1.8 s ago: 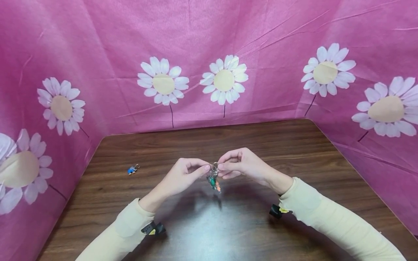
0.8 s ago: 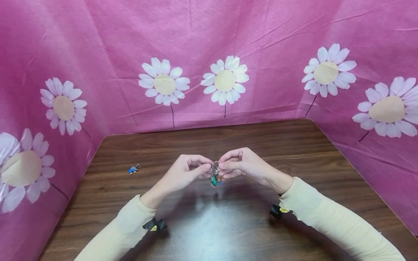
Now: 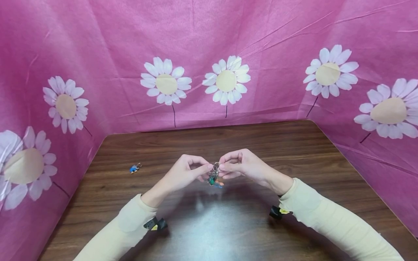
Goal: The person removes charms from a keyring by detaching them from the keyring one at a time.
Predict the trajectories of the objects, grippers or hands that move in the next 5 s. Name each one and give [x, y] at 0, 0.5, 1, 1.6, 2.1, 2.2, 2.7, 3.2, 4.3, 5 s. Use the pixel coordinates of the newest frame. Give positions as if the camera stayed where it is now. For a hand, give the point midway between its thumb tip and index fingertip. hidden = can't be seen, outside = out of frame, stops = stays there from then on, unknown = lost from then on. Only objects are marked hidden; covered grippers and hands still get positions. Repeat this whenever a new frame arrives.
green charm with small ring: hidden hidden hidden [212, 177] [206, 179] [207, 180] [203, 185] [199, 185] [201, 182] [200, 180]
left hand: [217, 170] [216, 171] [218, 170] [216, 170] [214, 172] [214, 172] [216, 173] [216, 180] [218, 175] [216, 172]

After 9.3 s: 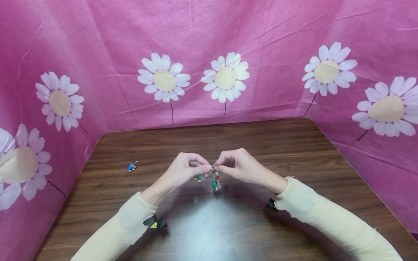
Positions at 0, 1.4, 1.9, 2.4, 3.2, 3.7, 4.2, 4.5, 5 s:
metal keyring with green and orange charms: [216, 178] [214, 173] [208, 172] [205, 169] [212, 174] [208, 170] [212, 170] [214, 172] [211, 174]
left hand: [215, 170] [213, 167] [209, 164] [206, 161] [210, 166] [209, 163] [211, 168] stops
right hand: [219, 171] [218, 166] [215, 170] [213, 168] [214, 168] [216, 165] [218, 162] [217, 168] [216, 175]

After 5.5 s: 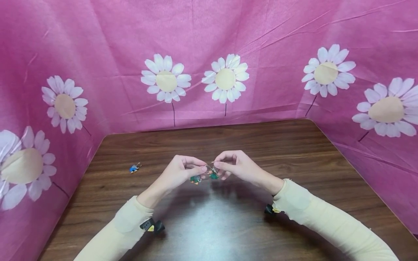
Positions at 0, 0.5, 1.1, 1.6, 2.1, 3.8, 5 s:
metal keyring with green and orange charms: [214, 171] [215, 176] [212, 187] [219, 183] [228, 179] [220, 171] [211, 174]
green charm with small ring: [195, 179] [199, 183] [192, 179] [159, 178] [119, 172] hidden [120, 167]
left hand: [211, 170] [214, 175] [206, 170] [170, 169] [129, 163] unknown
right hand: [218, 166] [218, 171] [216, 185] [224, 179] [232, 174] [223, 163] [218, 164]

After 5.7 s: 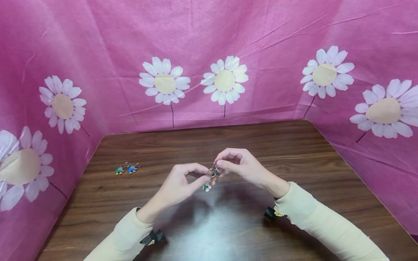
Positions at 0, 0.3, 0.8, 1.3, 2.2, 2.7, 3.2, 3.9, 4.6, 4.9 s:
left hand: [215, 178] [217, 181] [215, 176] [215, 173] stops
right hand: [221, 165] [220, 164] [220, 167] [219, 170] [217, 171] [218, 172] [216, 171] [215, 172] [219, 167] [218, 169]

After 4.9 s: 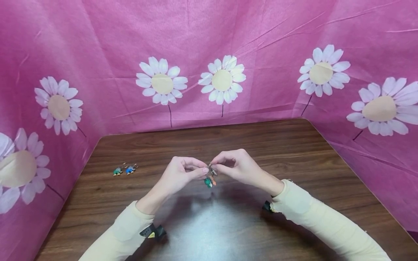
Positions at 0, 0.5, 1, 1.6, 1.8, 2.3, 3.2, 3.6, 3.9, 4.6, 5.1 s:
metal keyring with green and orange charms: [211, 175] [207, 176] [208, 176] [208, 182] [206, 183] [206, 181] [207, 172] [207, 176] [208, 177] [211, 176] [209, 174]
right hand: [216, 169] [213, 170] [214, 172] [213, 179] [212, 180] [210, 175] [213, 167] stops

